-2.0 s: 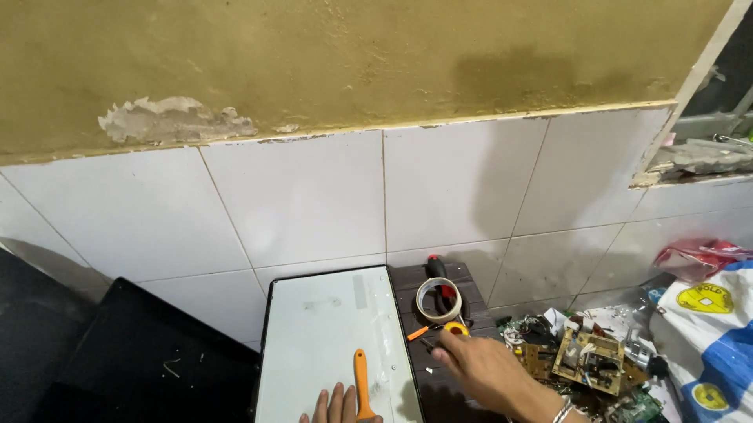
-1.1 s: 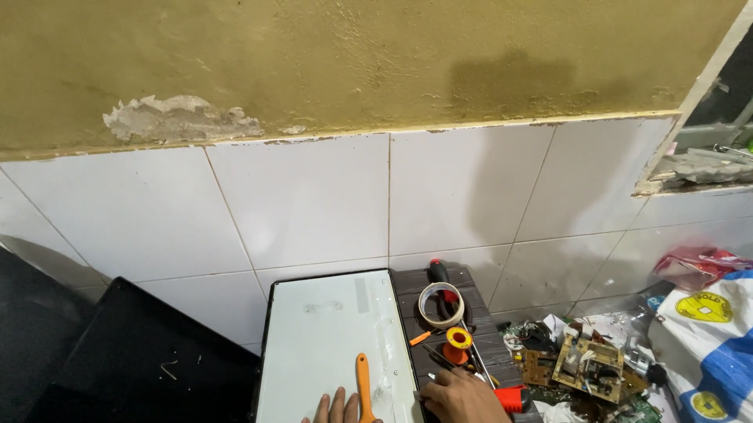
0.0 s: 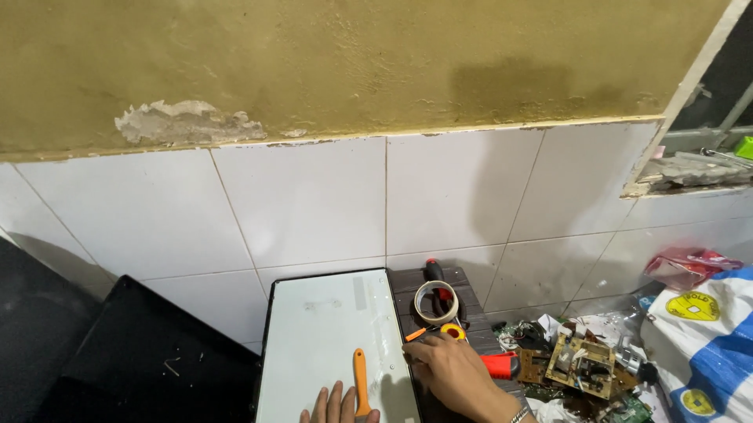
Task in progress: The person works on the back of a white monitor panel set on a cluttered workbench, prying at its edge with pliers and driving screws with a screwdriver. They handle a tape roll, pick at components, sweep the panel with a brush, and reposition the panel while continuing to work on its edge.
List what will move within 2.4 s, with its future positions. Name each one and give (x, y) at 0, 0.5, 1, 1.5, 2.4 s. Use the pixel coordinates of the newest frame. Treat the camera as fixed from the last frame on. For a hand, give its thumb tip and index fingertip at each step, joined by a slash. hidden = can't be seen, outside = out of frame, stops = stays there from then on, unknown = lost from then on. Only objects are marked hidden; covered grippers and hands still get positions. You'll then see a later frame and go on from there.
red utility knife: (494, 365) (498, 393) (497, 393) (497, 379) (487, 372)
right hand: (420, 365)/(406, 347) (424, 392)/(417, 382) (425, 394)/(411, 379) (429, 364)/(413, 344) (414, 364)/(408, 361)

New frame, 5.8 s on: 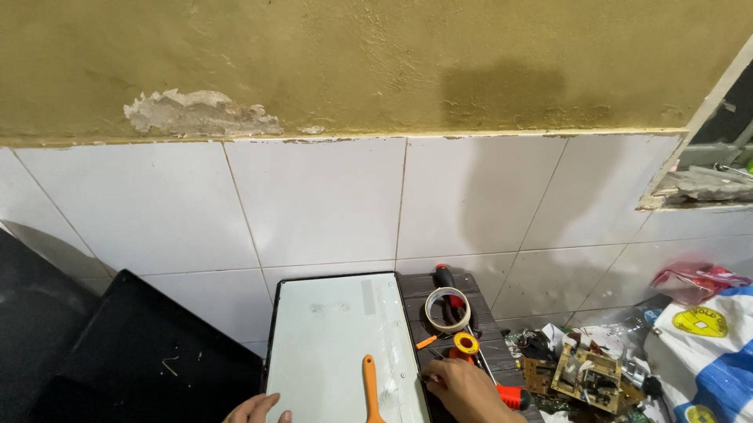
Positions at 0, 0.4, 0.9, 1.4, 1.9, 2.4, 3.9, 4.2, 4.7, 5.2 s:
left hand: (293, 409)/(284, 392) (392, 383)/(374, 366) (390, 378)/(373, 366) (387, 380)/(372, 365) (387, 381)/(372, 366) (386, 380)/(371, 366) (386, 383)/(371, 365) (386, 383)/(371, 365) (386, 382)/(370, 365) (383, 381)/(371, 359)
right hand: (431, 383)/(424, 375) (430, 382)/(422, 367) (431, 383)/(418, 369) (426, 379)/(418, 366) (429, 380)/(421, 360) (427, 380)/(418, 363) (426, 379)/(421, 372) (425, 378)/(420, 370) (426, 380)/(422, 371) (425, 383)/(423, 376)

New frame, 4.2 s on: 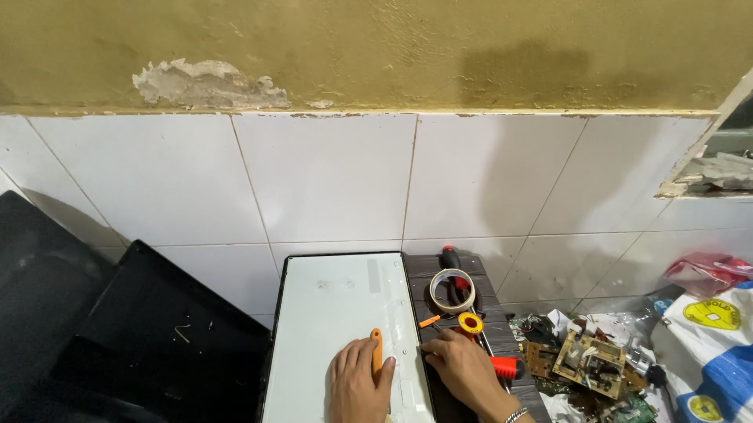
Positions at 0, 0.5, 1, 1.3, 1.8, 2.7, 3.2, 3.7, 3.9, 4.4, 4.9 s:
red utility knife: (501, 368) (504, 377) (506, 391) (415, 369) (445, 385) (509, 378) (507, 372) stops
left hand: (390, 360)/(376, 342) (390, 359)/(375, 342) (388, 357)/(376, 336) (400, 370)/(401, 357) (386, 362)/(387, 368) (361, 352)/(362, 358) stops
right hand: (428, 356)/(424, 349) (430, 358)/(426, 349) (429, 361)/(426, 354) (418, 369)/(421, 379) (436, 367)/(433, 376) (433, 359)/(429, 350) (432, 358)/(427, 349) (432, 357)/(428, 350) (433, 356)/(428, 348) (433, 358)/(429, 351) (431, 356)/(420, 340)

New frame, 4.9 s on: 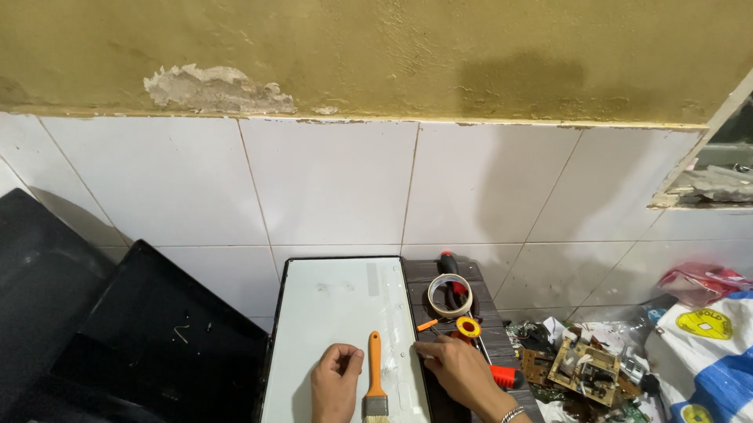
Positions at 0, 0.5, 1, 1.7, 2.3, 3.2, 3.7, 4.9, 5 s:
red utility knife: (501, 376) (498, 379) (504, 379) (499, 377) (501, 376) (505, 360) (521, 393) (518, 377) (506, 376)
left hand: (359, 353)/(359, 360) (358, 352)/(359, 359) (358, 353)/(359, 360) (358, 353)/(359, 360) (358, 353)/(359, 360) (358, 354)/(360, 361) (335, 338)/(334, 344) (291, 335)/(284, 360) (238, 337)/(232, 372)
right hand: (428, 360)/(417, 344) (428, 359)/(417, 346) (429, 363)/(427, 352) (426, 359)/(421, 350) (427, 360)/(422, 351) (429, 339)/(418, 326) (445, 354)/(436, 339) (435, 362)/(436, 359) (429, 367)/(428, 362)

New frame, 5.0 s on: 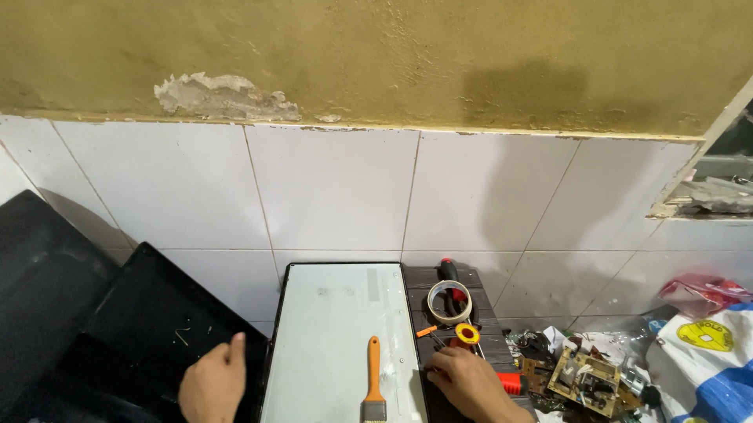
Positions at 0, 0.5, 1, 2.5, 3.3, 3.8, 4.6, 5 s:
red utility knife: (507, 383) (501, 380) (498, 382) (497, 384) hidden hidden (504, 388) (492, 383)
white monitor panel: (345, 355) (345, 355) (345, 355) (345, 355) (345, 355) (345, 355) (341, 352) (324, 376)
orange-handled paintbrush: (374, 396) (374, 396) (374, 396) (374, 396) (374, 396) (374, 396) (367, 350) (348, 377)
left hand: (241, 339)/(234, 373) (371, 342)/(342, 320) (392, 357)/(365, 326) (391, 356)/(365, 326) (406, 355)/(405, 336) (353, 341)/(353, 336) (440, 417)/(402, 354) (388, 413)/(390, 383)
right hand: (430, 372)/(430, 368) (428, 367)/(423, 362) (426, 366)/(424, 364) (425, 362)/(417, 349) (432, 361)/(420, 350) (443, 363)/(438, 359) (429, 364)/(425, 355) (415, 377)/(413, 369)

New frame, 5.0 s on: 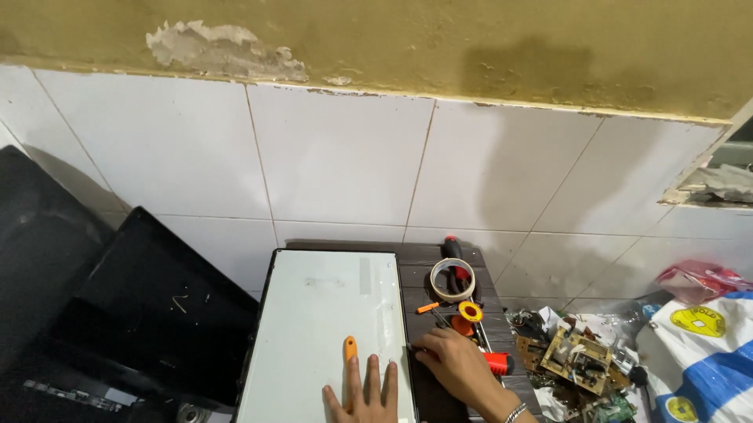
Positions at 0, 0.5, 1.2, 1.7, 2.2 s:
left hand: (388, 389)/(393, 360) (395, 385)/(393, 361) (392, 390)/(394, 363) (403, 399)/(393, 365) (413, 413)/(393, 363)

